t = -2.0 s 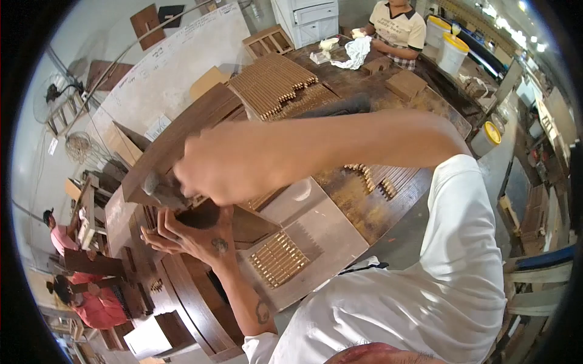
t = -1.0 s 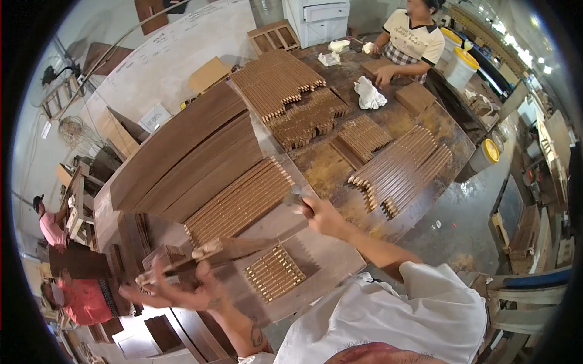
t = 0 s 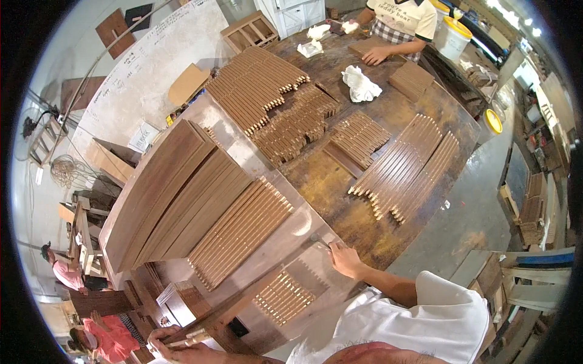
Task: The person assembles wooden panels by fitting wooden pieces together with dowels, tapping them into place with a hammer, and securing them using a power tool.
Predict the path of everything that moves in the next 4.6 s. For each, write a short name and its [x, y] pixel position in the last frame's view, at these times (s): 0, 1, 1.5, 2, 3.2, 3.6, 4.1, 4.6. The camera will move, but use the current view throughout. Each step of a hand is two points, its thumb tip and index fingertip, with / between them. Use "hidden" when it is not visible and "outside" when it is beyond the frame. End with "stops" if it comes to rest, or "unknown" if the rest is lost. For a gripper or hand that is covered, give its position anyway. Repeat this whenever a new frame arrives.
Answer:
hammer with black and yellow handle: [328, 248] outside hidden outside [290, 357] [290, 358] [308, 243] [330, 265]
dark wooden cabinet door panel: [223, 317] [210, 310] [212, 315] [216, 316] [213, 313] [219, 312] [215, 304] [211, 301]
left hand: [153, 345]/[156, 329] [181, 312]/[165, 308] [182, 315]/[170, 312] [185, 316]/[173, 315] [187, 320]/[178, 323] [192, 323]/[173, 320] [178, 317]/[162, 312] [182, 329]/[160, 324]
right hand: [330, 253]/[333, 248] [155, 332]/[169, 297] [118, 363]/[112, 343] [144, 337]/[151, 318] [279, 285]/[281, 294] [260, 295]/[268, 300] [303, 231]/[306, 229] [302, 215]/[300, 210]

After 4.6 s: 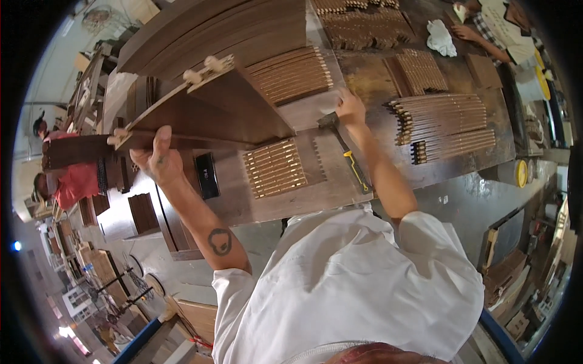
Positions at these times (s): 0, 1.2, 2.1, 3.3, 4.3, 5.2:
dark wooden cabinet door panel: [214, 114] [225, 96] [228, 91] [259, 91] [247, 97] [271, 107]
short wooden rail: hidden [293, 136] [301, 138] outside [151, 44] [142, 70]
left hand: [160, 134]/[139, 122] [166, 99]/[148, 92] [180, 74]/[168, 66] [213, 73]/[191, 56] [227, 75]/[210, 58] [137, 93]/[162, 60]
right hand: [340, 99]/[340, 95] [300, 134]/[301, 132] [318, 144]/[316, 129] unknown

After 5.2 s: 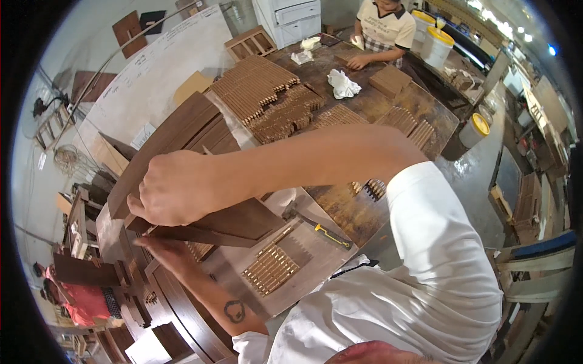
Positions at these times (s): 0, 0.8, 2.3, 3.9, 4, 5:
hammer with black and yellow handle: [316, 226] [316, 226] [305, 212] hidden [83, 249] [77, 289]
dark wooden cabinet door panel: [232, 223] [187, 235] [215, 221] [215, 212] [216, 215] [208, 224]
short wooden rail: [138, 221] [155, 213] [173, 185] [174, 179] [176, 179] [181, 190]
left hand: [136, 238]/[143, 211] [119, 227]/[127, 204] [182, 217]/[175, 209] [170, 214]/[158, 202] [175, 210]/[160, 194] [178, 218]/[170, 211]
right hand: [161, 209]/[146, 195] [160, 209]/[185, 183] [312, 221]/[310, 212] unknown

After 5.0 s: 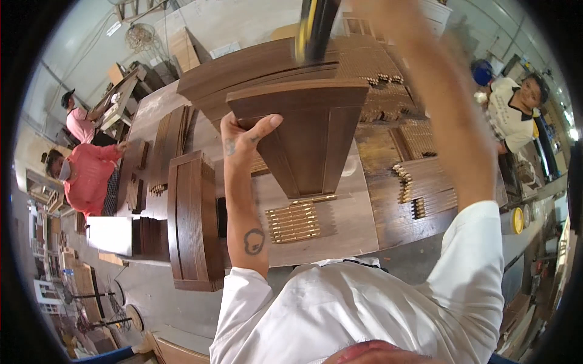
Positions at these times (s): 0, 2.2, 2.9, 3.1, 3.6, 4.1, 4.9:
hammer with black and yellow handle: [317, 23] [447, 126] [378, 223] stops
dark wooden cabinet door panel: [302, 141] [297, 134] [261, 156] [263, 191] [201, 230] [191, 219] [194, 222]
short wooden rail: [298, 96] [292, 90] [334, 244] [316, 282] [231, 306] [196, 284] [198, 288]
left hand: [279, 118]/[271, 109] [293, 165]/[288, 159] [182, 95]/[191, 91] [189, 130]/[193, 121] [176, 236]/[177, 237] [177, 239]/[167, 239] [181, 240]/[170, 231]
right hand: outside [433, 26]/[435, 49] [395, 185]/[380, 182] [371, 220]/[341, 204] [220, 258]/[230, 243] [218, 253]/[229, 235] [206, 275]/[215, 251]

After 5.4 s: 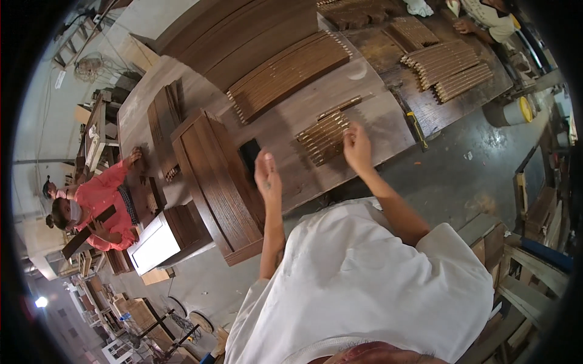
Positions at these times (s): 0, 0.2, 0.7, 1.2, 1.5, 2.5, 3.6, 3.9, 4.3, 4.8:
short wooden rail: [340, 107] [340, 107] [321, 113] [323, 117] [318, 119] [316, 120] [320, 120] stops
long wooden stile with dowels: hidden hidden hidden hidden hidden [314, 62] [278, 68] [273, 74] [275, 72] [269, 82]
left hand: [267, 157]/[265, 150] [288, 140]/[284, 137] [291, 128]/[287, 126] [301, 138]/[299, 131] [294, 144]/[293, 135] [253, 133]/[243, 129] [315, 135]/[296, 130] stops
right hand: [345, 132]/[350, 125] [361, 105]/[370, 96] [335, 114]/[335, 101] [346, 114]/[343, 105] [348, 112]/[345, 106] [400, 6]/[378, 4] outside outside/[249, 1] outside [246, 4]/[237, 22]

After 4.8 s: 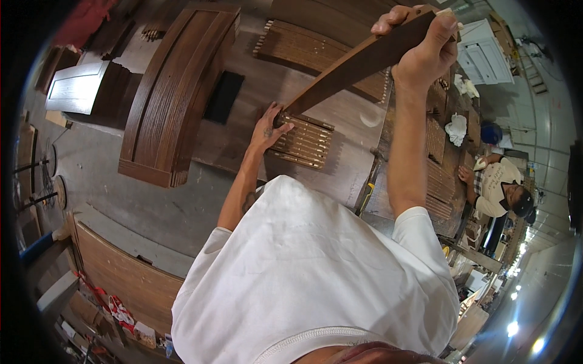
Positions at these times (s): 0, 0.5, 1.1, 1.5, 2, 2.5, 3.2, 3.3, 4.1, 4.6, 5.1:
hammer with black and yellow handle: [370, 185] [370, 185] [370, 185] [370, 185] [372, 180] [374, 175] [375, 150] [370, 155] [364, 166] stops
long wooden stile with dowels: [355, 66] [347, 70] [310, 92] [321, 103] [376, 72] [390, 43] [369, 9] [366, 12] [364, 50] [365, 3] [371, 3]
long wooden stile with dowels: hidden hidden hidden hidden hidden hidden hidden hidden [338, 76] [338, 85] [371, 79]
left hand: [292, 126]/[280, 105] [320, 119]/[298, 78] [379, 89]/[373, 82] [372, 77]/[370, 72] [355, 91]/[340, 73] [421, 59]/[390, 2] [393, 8]/outside [391, 14]/outside outside [386, 4]/outside [389, 1]/outside
right hand: [451, 24]/[407, 7] [469, 44]/[396, 8] [486, 85]/[432, 36] [452, 61]/[425, 26] [354, 63]/[340, 51] [362, 180]/[375, 173] [370, 149]/[382, 137] [367, 154]/[373, 143] [370, 99]/[388, 96] [366, 108]/[377, 98] [415, 1]/outside

